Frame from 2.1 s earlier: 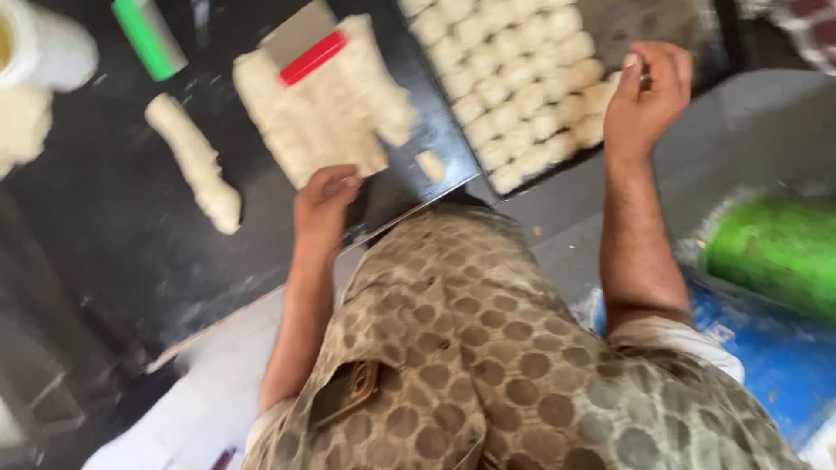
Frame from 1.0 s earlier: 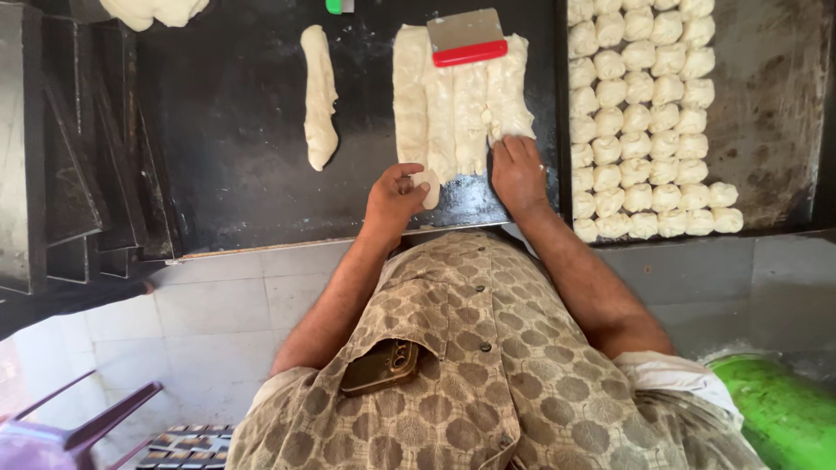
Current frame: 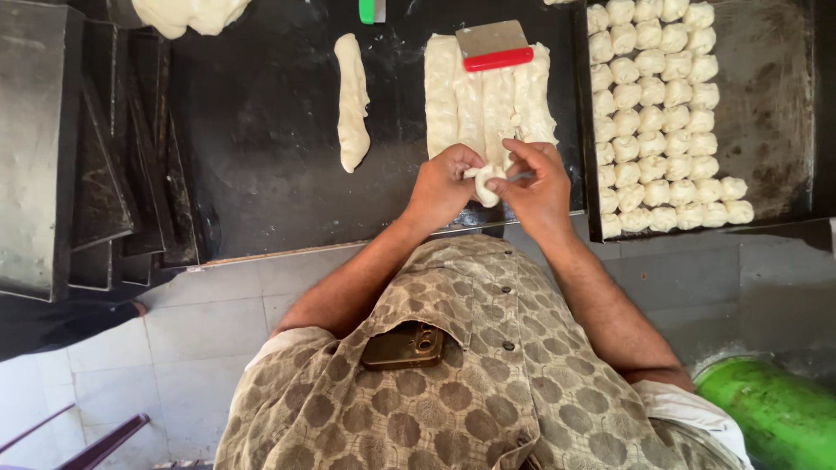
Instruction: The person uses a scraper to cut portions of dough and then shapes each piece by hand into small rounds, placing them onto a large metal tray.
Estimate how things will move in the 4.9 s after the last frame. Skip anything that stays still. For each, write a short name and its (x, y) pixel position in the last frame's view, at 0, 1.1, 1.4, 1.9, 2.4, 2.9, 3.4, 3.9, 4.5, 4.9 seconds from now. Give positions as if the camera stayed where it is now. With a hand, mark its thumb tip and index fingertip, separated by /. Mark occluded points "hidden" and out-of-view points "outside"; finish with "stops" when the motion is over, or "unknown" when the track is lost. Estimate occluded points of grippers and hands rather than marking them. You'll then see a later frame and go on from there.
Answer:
small dough piece: (487, 181) (498, 182) (467, 173) (477, 177) (493, 176) (491, 171) (512, 175) (713, 184) outside (741, 177)
left hand: (482, 182)/(481, 163) (504, 188)/(504, 165) (472, 172)/(472, 156) (485, 188)/(479, 168) (494, 183)/(491, 161) (494, 175)/(494, 157) (497, 188)/(502, 178) (471, 171)/(472, 166) (507, 177)/(508, 171) (484, 182)/(486, 174)
right hand: (493, 183)/(501, 153) (522, 172)/(523, 163) (570, 155)/(569, 148) (536, 162)/(532, 159) (517, 182)/(518, 159) (487, 198)/(500, 175) (517, 192)/(523, 166) (715, 188)/(741, 179) outside outside

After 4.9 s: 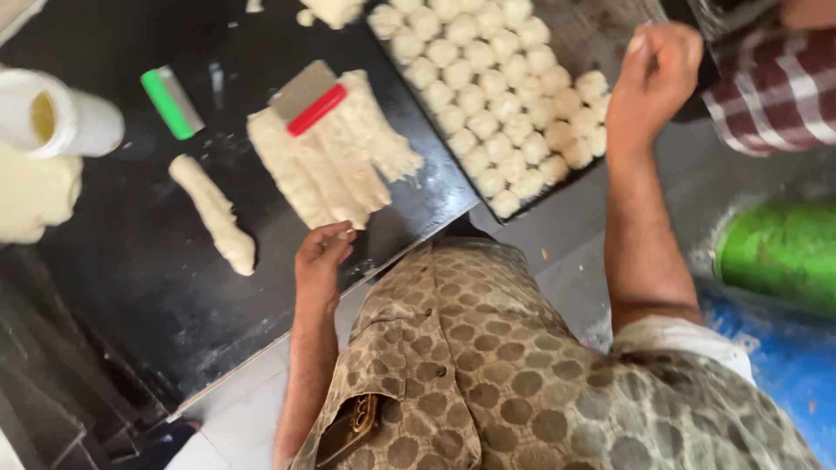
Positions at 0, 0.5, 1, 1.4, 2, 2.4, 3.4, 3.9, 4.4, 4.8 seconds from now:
red-handled dough scraper: (308, 98) (308, 98) (308, 98) (308, 98) (308, 98) (308, 98) (308, 98) (308, 98) (387, 25) (343, 52)
long dough strip: (286, 170) (286, 170) (275, 190) (285, 250) (425, 193) (407, 190) (454, 143) (451, 154) (395, 189) (395, 189)
left hand: (344, 236)/(345, 225) (272, 287)/(271, 279) (265, 317)/(263, 311) (310, 273)/(272, 244) (371, 254)/(363, 242) (361, 243)/(352, 231) (380, 210)/(374, 196) (349, 230)/(345, 220) (265, 295)/(249, 292) (257, 281)/(244, 278)
right hand: (639, 40)/(643, 36) (300, 182)/(285, 160) (240, 171)/(236, 149) (249, 287)/(209, 258) (482, 131)/(476, 113) (467, 165)/(444, 152) (436, 196)/(407, 188) (393, 234)/(360, 228) (378, 59)/(353, 40) (346, 75)/(321, 58)

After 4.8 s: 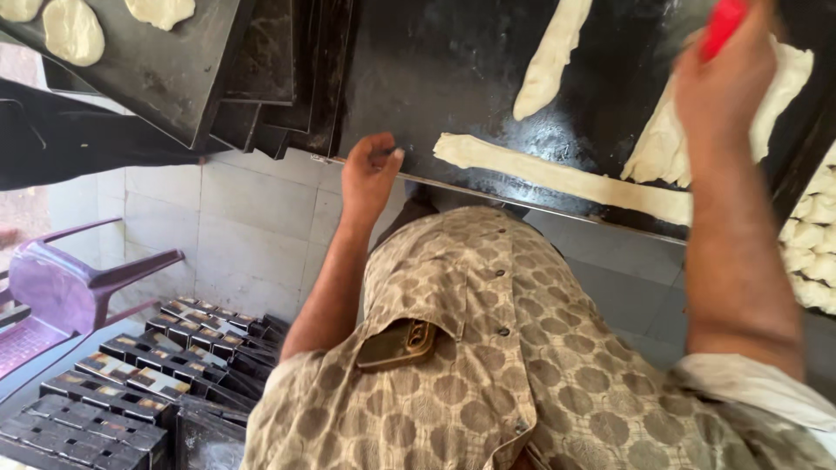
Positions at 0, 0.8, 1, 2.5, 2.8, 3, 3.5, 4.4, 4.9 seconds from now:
red-handled dough scraper: (712, 29) (597, 180) (591, 181) (685, 57) (573, 6) stops
small dough piece: hidden (502, 186) (502, 186) (403, 183) (428, 192) (467, 183) (499, 193) (516, 201) (549, 309)
left hand: (401, 154)/(390, 138) (454, 157)/(446, 140) (464, 161)/(457, 142) (402, 179)/(385, 151) (426, 195)/(416, 177) (461, 184)/(453, 166) (490, 201)/(491, 177) (518, 215)/(524, 168) (495, 177)/(479, 184)
right hand: (695, 59)/(707, 21) (616, 193)/(637, 160) (631, 195)/(650, 162) (814, 134)/outside (663, 197)/(677, 187) (665, 191)/(677, 177) (519, 183)/(516, 169) (529, 195)/(536, 179) (561, 309)/(556, 298)

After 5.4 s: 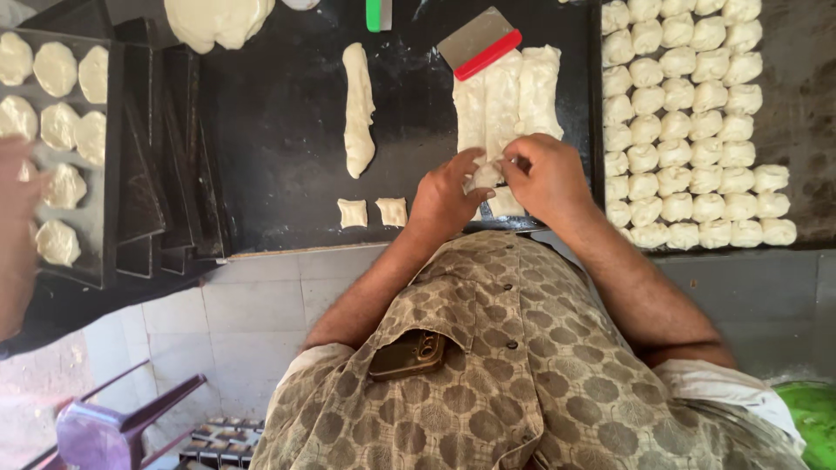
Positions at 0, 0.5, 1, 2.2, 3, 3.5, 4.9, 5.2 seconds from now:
small dough piece: (486, 175) (511, 165) (793, 133) (769, 139) stops
small dough piece: (392, 210) (392, 210) hidden (405, 202) (448, 180) (462, 164) (482, 162) (490, 173)
left hand: (492, 194)/(482, 153) (501, 178)/(508, 156) (493, 168)/(498, 156) (400, 203)/(393, 191) (445, 183)/(440, 166) (445, 176)/(447, 156) (470, 168)/(473, 149) (475, 179)/(487, 161)
right hand: (504, 165)/(510, 160) (517, 188)/(518, 177) (798, 146)/outside (555, 135)/(556, 110) (507, 121)/(502, 118) (457, 177)/(458, 150) (475, 187)/(472, 171) (494, 179)/(496, 150)

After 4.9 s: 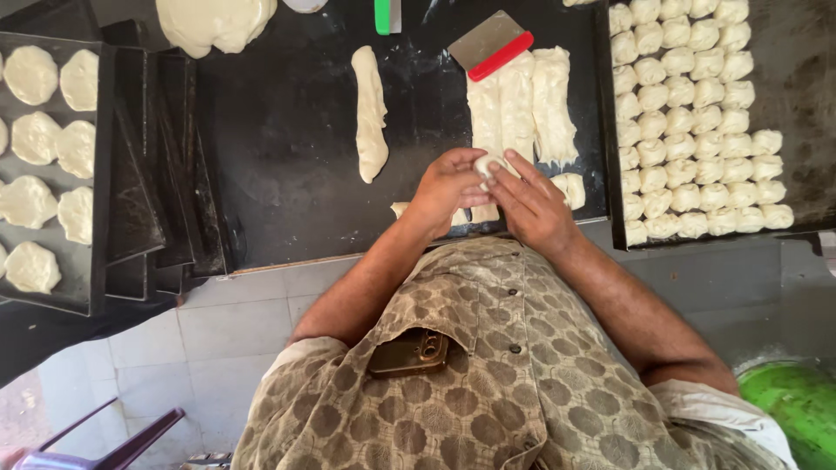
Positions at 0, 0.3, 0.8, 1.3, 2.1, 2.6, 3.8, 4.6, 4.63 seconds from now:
small dough piece: (400, 209) (400, 209) (400, 209) (437, 200) (454, 186) (473, 189) (480, 186) (499, 238) (505, 251)
small dough piece: (490, 167) (503, 175) outside (768, 122) stops
left hand: (484, 172)/(485, 154) (488, 183)/(500, 166) (458, 180)/(456, 169) (436, 204)/(422, 185) (452, 188)/(446, 175) (473, 197)/(467, 184) (471, 187)/(480, 164) (474, 189)/(470, 185) (471, 184)/(467, 184)
right hand: (490, 191)/(489, 176) (507, 184)/(511, 155) outside (813, 137)/(801, 143) (555, 152)/(554, 143) (545, 158)/(537, 152) (485, 199)/(487, 187) (500, 250)/(503, 241) (512, 253)/(510, 244)

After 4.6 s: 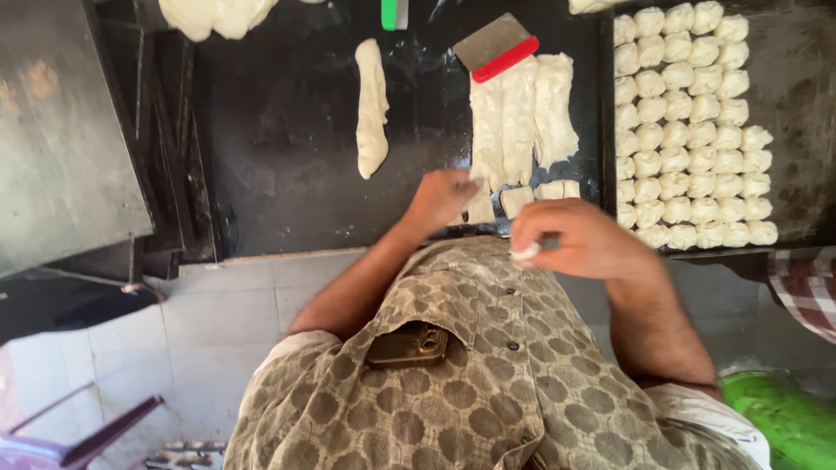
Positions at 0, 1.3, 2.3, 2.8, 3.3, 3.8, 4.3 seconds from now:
small dough piece: (525, 251) (519, 170) (690, 146) (765, 135) stops
small dough piece: hidden hidden (477, 201) (486, 176) (463, 170) (479, 175) (483, 173)
left hand: (481, 186)/(476, 186) (506, 185)/(512, 180) (478, 205)/(462, 203) (485, 182)/(485, 158) (464, 175)/(458, 160) (479, 179)/(475, 163) (483, 184)/(482, 167)
right hand: (526, 254)/(525, 245) (522, 184)/(528, 161) (829, 127)/(829, 129) (564, 128)/(559, 118) (551, 153)/(550, 141) (542, 161)/(538, 158) (518, 192)/(512, 178)

